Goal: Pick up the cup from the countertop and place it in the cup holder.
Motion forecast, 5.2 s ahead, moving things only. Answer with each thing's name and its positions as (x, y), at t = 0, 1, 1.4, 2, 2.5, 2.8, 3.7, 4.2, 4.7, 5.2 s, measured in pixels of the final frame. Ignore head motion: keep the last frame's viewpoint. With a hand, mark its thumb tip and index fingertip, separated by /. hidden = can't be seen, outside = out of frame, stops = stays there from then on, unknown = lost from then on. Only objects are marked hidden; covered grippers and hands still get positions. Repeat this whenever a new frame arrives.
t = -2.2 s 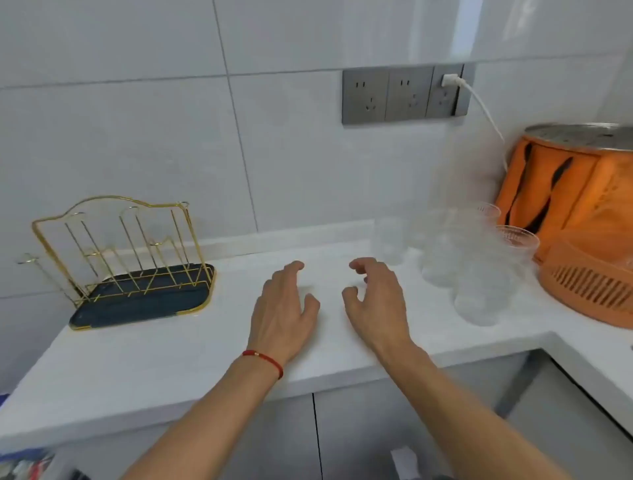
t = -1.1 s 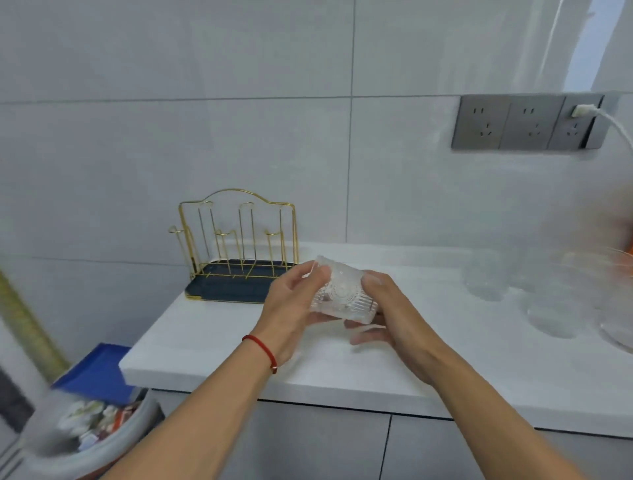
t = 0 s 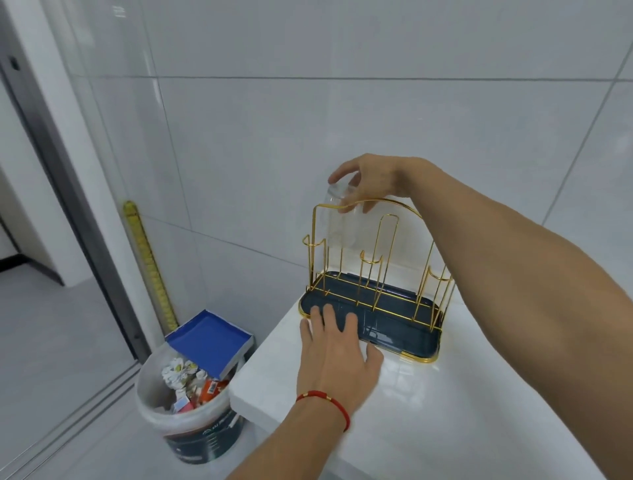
clear ribbed glass cup: (342, 213) (342, 229) stops
clear ribbed glass cup: outside outside outside (613, 395) (554, 369) (572, 210) (391, 233) (389, 242) stops
left hand: (370, 340)/(351, 311) (374, 350)/(364, 364) (628, 453)/(595, 417) outside/(575, 335) (484, 352)/(485, 340) (409, 351)/(387, 309) (406, 354)/(391, 319) (413, 358)/(399, 336) (624, 441)/(607, 414) outside
right hand: (338, 212)/(329, 186) outside outside (602, 447)/outside (618, 371)/(597, 343) (574, 203)/(601, 182) (386, 228)/(378, 206) (482, 204)/(471, 193) outside outside

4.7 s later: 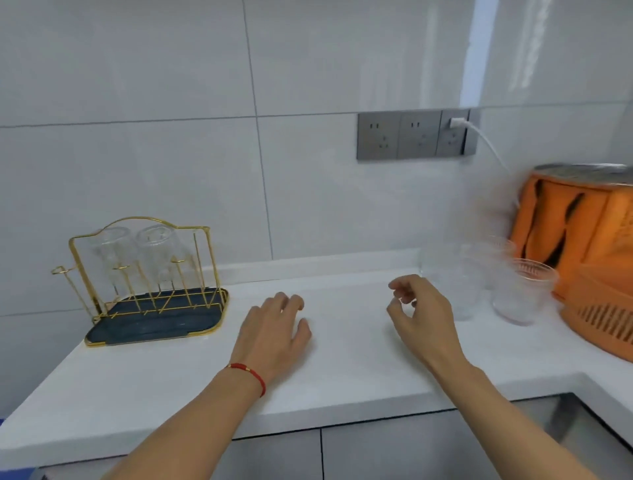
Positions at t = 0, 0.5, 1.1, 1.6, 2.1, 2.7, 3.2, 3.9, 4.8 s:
clear ribbed glass cup: (459, 288) (461, 278) (349, 311) (283, 252) (225, 201) (204, 240) (206, 247) stops
clear ribbed glass cup: (521, 290) (521, 290) (521, 290) (521, 290) hidden hidden hidden (523, 282) (377, 301)
left hand: (302, 316)/(300, 307) (387, 327)/(377, 308) (343, 294)/(333, 283) (217, 328)/(206, 311) (219, 328)/(204, 313) (221, 329)/(205, 309) (218, 330)/(208, 335) (388, 318)/(386, 306) (388, 307)/(363, 274)
right hand: (397, 305)/(391, 290) (435, 286)/(489, 270) (336, 335)/(350, 279) (279, 239)/(292, 223) (210, 197)/(228, 175) (202, 242)/(194, 214) (255, 253)/(251, 238) (483, 296)/(537, 268) (370, 325)/(387, 277)

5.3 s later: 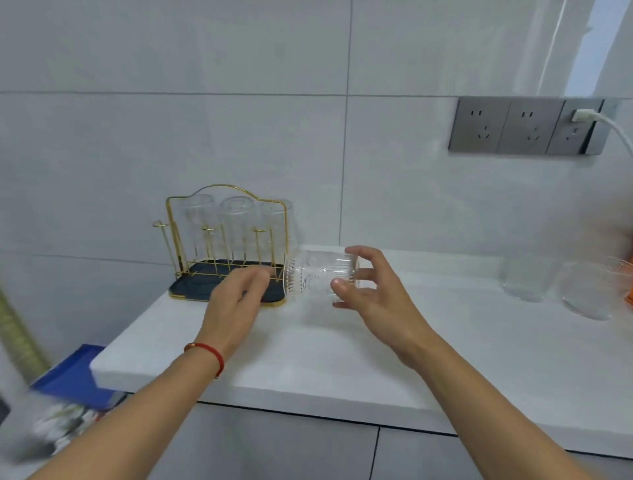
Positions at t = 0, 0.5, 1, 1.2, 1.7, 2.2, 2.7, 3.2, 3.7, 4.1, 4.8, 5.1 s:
clear ribbed glass cup: (321, 276) (169, 202) (175, 247) stops
clear ribbed glass cup: (590, 289) (590, 289) (590, 289) (590, 289) (590, 289) (599, 281) (619, 271) (376, 302) (274, 234) (226, 224) (217, 252) (218, 251)
left hand: (270, 276)/(276, 271) (245, 315)/(239, 296) (240, 320)/(240, 302) (238, 324)/(244, 296) (310, 320)/(313, 296) (425, 321)/(415, 293) (428, 321)/(418, 289) (366, 276)/(358, 267) (264, 319)/(256, 294) (264, 321)/(259, 294) (266, 321)/(261, 296) (292, 318)/(283, 306)
right hand: (333, 280)/(342, 251) (163, 209)/(169, 160) (153, 236)/(172, 223) (168, 221)/(176, 207) (415, 285)/(407, 265) (551, 280)/outside (574, 269)/outside (383, 313)/(390, 275) (277, 224)/(294, 198) (206, 202)/(223, 176) (216, 219)/(217, 212) (366, 271)/(353, 257)

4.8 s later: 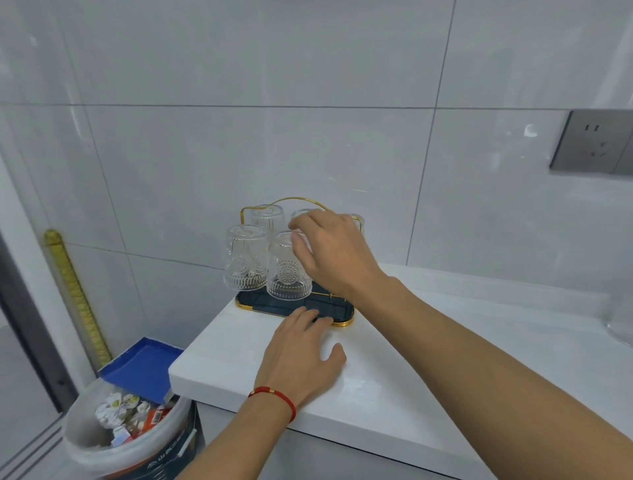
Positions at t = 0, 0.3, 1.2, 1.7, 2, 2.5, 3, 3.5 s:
clear ribbed glass cup: (622, 319) (622, 319) (626, 306) (464, 330) (414, 314) (358, 218) (335, 268) (329, 278)
left hand: (338, 343)/(329, 315) (370, 344)/(355, 329) (538, 355)/(508, 311) (489, 322)/(453, 288) (427, 312)/(395, 279) (344, 341)/(328, 305) (343, 342)/(332, 315) (344, 345)/(331, 320)
right hand: (297, 234)/(296, 226) (453, 301)/(438, 283) (595, 299)/outside (457, 361)/(472, 294) (447, 302)/(439, 285) (356, 213)/(372, 177) (319, 251)/(321, 228) (313, 268)/(304, 236)

